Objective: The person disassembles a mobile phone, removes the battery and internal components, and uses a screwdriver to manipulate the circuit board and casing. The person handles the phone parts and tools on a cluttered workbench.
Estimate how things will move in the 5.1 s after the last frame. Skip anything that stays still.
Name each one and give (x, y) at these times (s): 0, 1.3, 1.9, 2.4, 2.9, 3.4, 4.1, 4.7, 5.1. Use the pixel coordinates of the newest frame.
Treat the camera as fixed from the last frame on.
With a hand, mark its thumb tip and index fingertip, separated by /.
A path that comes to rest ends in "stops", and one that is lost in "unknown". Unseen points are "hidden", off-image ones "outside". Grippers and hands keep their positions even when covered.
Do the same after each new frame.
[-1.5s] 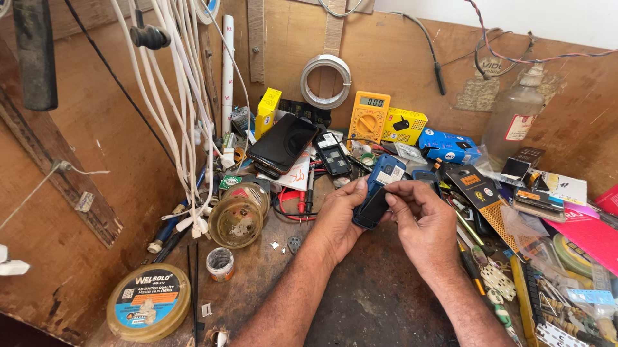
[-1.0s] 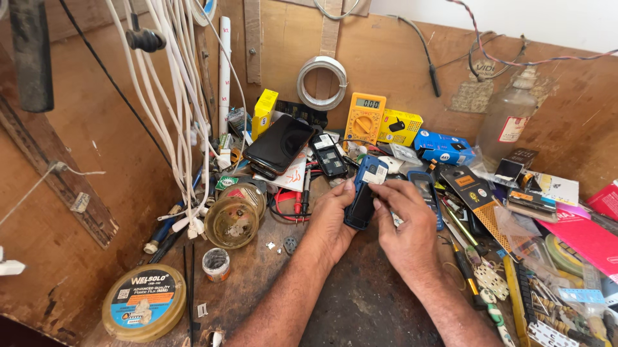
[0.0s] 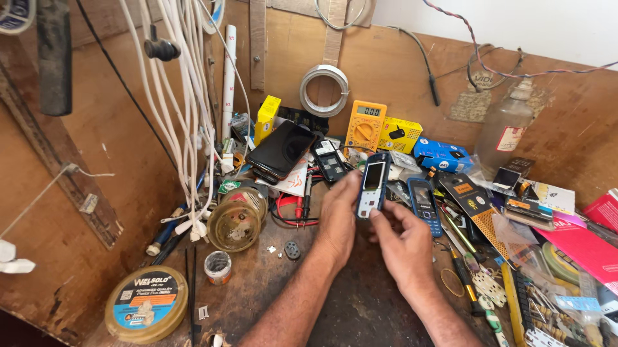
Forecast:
blue keypad phone without front cover: (373, 186) (373, 191) (373, 193) (371, 195) stops
left hand: (353, 173)/(369, 167) (372, 206)/(367, 174) (372, 207)/(365, 174) (375, 213)/(355, 153) (374, 214)/(355, 155) stops
right hand: (373, 210)/(372, 201) (388, 211)/(383, 208) (387, 212)/(382, 208) stops

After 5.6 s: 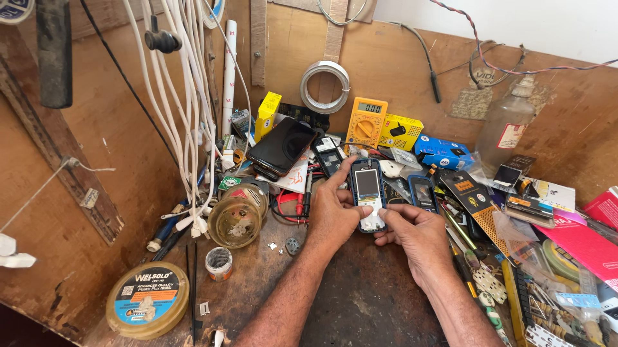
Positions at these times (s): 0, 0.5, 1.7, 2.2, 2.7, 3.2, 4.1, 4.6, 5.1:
left hand: (371, 211)/(352, 155) (371, 212)/(352, 156) (366, 213)/(350, 156) (365, 213)/(350, 157) (365, 205)/(341, 159) (344, 180)/(362, 174) (353, 184)/(373, 190) (341, 179)/(366, 181) (346, 180)/(369, 183)
right hand: (384, 212)/(380, 210) (384, 212)/(380, 209) (388, 209)/(386, 199) (387, 214)/(379, 201) (387, 208)/(384, 208) (389, 199)/(387, 197) (389, 197)/(386, 202) (449, 214)/(454, 212) (459, 269)/(481, 268)

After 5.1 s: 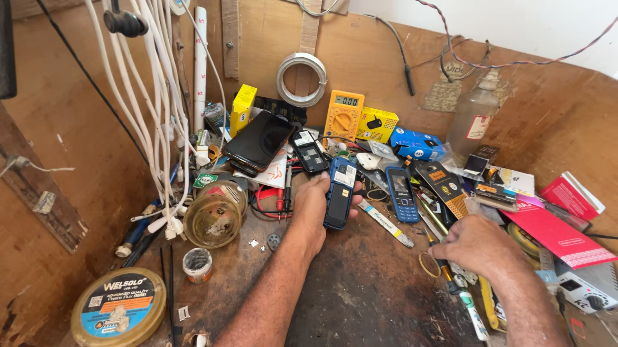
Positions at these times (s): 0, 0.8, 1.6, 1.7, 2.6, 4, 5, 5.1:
black phone battery: (338, 203) (340, 204) (338, 204) (338, 205) (343, 210) (341, 209) (373, 209) (373, 209)
yellow-green screwdriver with black cap: (431, 215) (429, 211) (428, 189) (422, 188) (377, 166) (368, 190) (401, 182) (400, 182)
left hand: (324, 173)/(347, 175) (326, 172)/(349, 175) (328, 173)/(348, 177) (328, 174)/(348, 177) (338, 174)/(357, 190) (336, 171)/(348, 179) (359, 187)/(333, 174) (357, 189)/(331, 172)
right hand: (434, 256)/(454, 253) (440, 229)/(444, 223) (429, 194)/(434, 190) (404, 198)/(406, 192) (369, 177)/(398, 138) (349, 202)/(359, 194) (384, 190)/(393, 178) (388, 188)/(391, 181)

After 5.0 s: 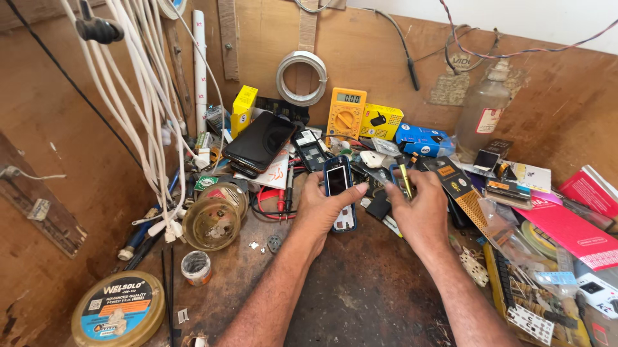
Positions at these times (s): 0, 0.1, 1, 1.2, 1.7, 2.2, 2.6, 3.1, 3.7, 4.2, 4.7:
yellow-green screwdriver with black cap: (406, 180) (404, 181) (412, 183) (412, 182) (407, 183) (400, 184) (409, 180) (401, 183) (396, 184) (383, 185) (399, 184)
left hand: (363, 187)/(337, 173) (361, 188)/(335, 171) (337, 182)/(324, 164) (335, 193)/(320, 164) (341, 194)/(331, 166) (332, 182)/(341, 170) (348, 182)/(339, 170) (360, 198)/(341, 182) (364, 194)/(328, 170) (365, 186)/(327, 171) (364, 196)/(328, 168)
right hand: (390, 188)/(399, 176) (394, 187)/(396, 179) (394, 183)/(390, 180) (394, 183)/(392, 179) (389, 184)/(386, 182) (380, 187)/(378, 187) (386, 179)/(388, 173) (375, 177)/(378, 178) (370, 179)/(374, 179) (362, 183)/(367, 187) (380, 175)/(377, 180)

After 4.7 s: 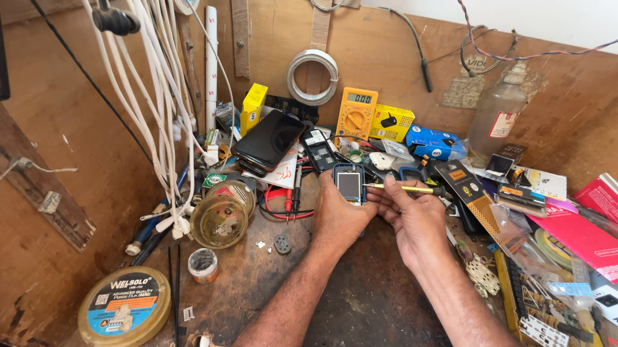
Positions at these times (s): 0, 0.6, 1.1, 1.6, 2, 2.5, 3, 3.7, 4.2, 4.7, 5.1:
blue keypad phone without front cover: (350, 191) (352, 191) (352, 193) (342, 189) (344, 186) (342, 185) (344, 185) (340, 181) (342, 185) (338, 183) (345, 183)
yellow-green screwdriver with black cap: (410, 189) (408, 192) (413, 184) (418, 190) (395, 203) (391, 206) (389, 207) (373, 219) (391, 207) (367, 219) (414, 197)
left hand: (374, 200)/(338, 171) (373, 205)/(346, 176) (372, 205)/(348, 177) (319, 168)/(341, 165) (326, 168)/(341, 159) (333, 172)/(341, 166) (343, 180)/(349, 169) (342, 182)/(345, 169) (343, 181)/(346, 168) (342, 180)/(343, 169) (348, 172)/(340, 167)
right hand: (391, 179)/(388, 184) (391, 182)/(386, 185) (393, 179)/(391, 181) (394, 185)/(390, 183) (367, 201)/(367, 201) (365, 201)/(365, 198) (363, 203)/(364, 200) (356, 210)/(360, 202) (364, 202)/(363, 198) (352, 211)/(358, 202) (389, 190)/(385, 188)

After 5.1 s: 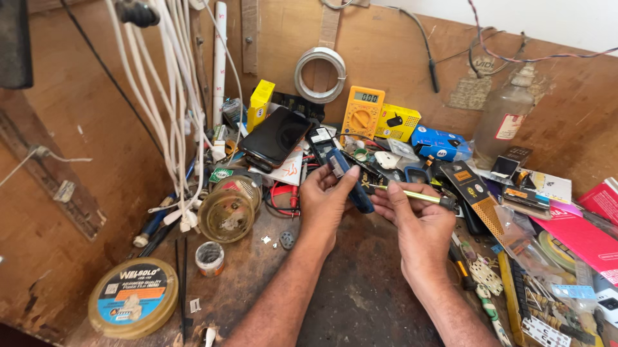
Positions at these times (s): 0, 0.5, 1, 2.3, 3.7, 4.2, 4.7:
blue keypad phone without front cover: (350, 180) (347, 184) (340, 183) (336, 181) (346, 185) stops
yellow-green screwdriver with black cap: (418, 196) (411, 197) (410, 197) (366, 223) (405, 200) (415, 197) (411, 192)
left hand: (353, 169)/(345, 165) (360, 171)/(326, 174) (340, 171)/(338, 164) (336, 171)/(339, 168) (331, 172)/(340, 165) stops
right hand: (394, 188)/(390, 186) (388, 189)/(385, 188) (385, 190)/(381, 187) (354, 210)/(357, 197) (380, 195)/(378, 194) (390, 189)/(385, 189) (386, 184)/(381, 188)

